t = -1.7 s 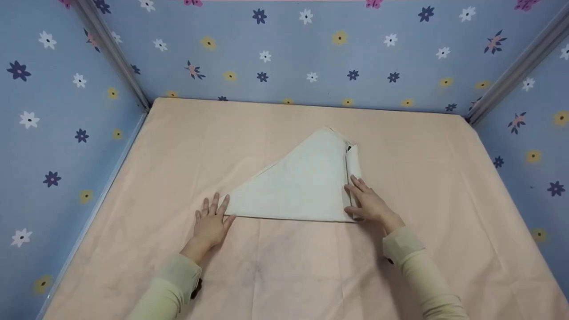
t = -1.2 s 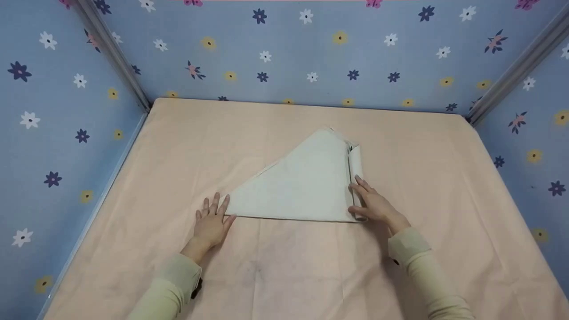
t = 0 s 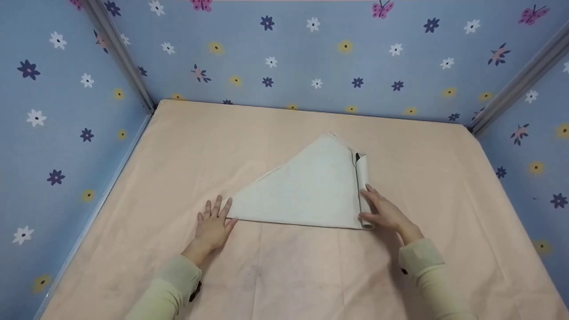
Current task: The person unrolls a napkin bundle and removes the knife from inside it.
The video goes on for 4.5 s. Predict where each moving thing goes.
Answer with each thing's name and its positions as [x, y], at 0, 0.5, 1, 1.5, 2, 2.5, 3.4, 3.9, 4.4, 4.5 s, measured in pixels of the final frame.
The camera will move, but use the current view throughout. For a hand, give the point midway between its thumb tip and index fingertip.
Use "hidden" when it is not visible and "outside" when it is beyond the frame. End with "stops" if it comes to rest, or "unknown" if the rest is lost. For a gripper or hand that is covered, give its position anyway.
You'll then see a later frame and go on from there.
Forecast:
dark table knife: [357, 157] [360, 159] [363, 162] [363, 161] [363, 161] [363, 162] [365, 162] [368, 163] stops
right hand: [353, 199] [359, 199] [365, 199] [364, 197] [356, 193] [353, 194] [357, 197] [361, 197] unknown

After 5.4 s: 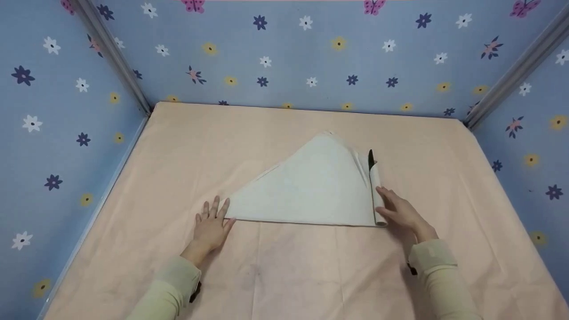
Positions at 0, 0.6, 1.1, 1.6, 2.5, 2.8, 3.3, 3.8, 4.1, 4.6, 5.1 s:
dark table knife: [371, 161] [376, 163] [376, 163] [376, 164] [377, 165] [378, 165] [379, 167] [380, 167] [383, 168] [385, 170] [387, 171]

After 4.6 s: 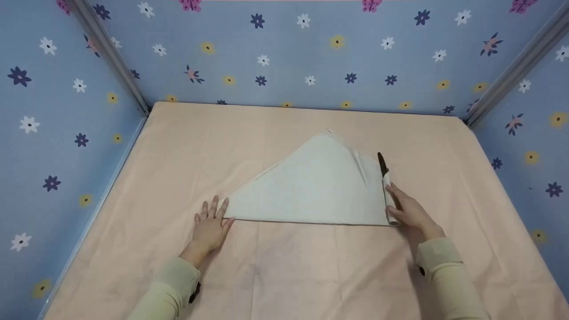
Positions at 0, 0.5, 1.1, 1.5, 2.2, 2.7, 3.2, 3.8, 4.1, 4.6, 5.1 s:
dark table knife: [384, 168] [386, 170] [386, 172] [386, 172] [387, 173] [387, 173] [388, 174] [389, 174] [391, 175] [393, 176] [395, 178]
right hand: [379, 192] [385, 193] [387, 192] [382, 190] [378, 191] [379, 192] [380, 193] [384, 192] [386, 192] [390, 193] [393, 193]

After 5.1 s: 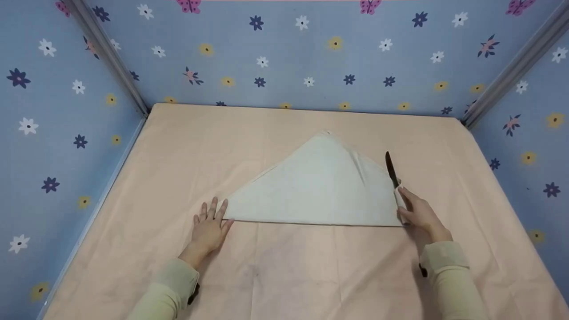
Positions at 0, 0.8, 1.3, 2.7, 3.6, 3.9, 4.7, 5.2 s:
dark table knife: [394, 179] [395, 180] [395, 180] [397, 180] [402, 182] [404, 183] stops
right hand: [391, 194] [394, 193] [390, 191] [391, 192] [398, 191] [399, 191] [407, 191] [400, 194]

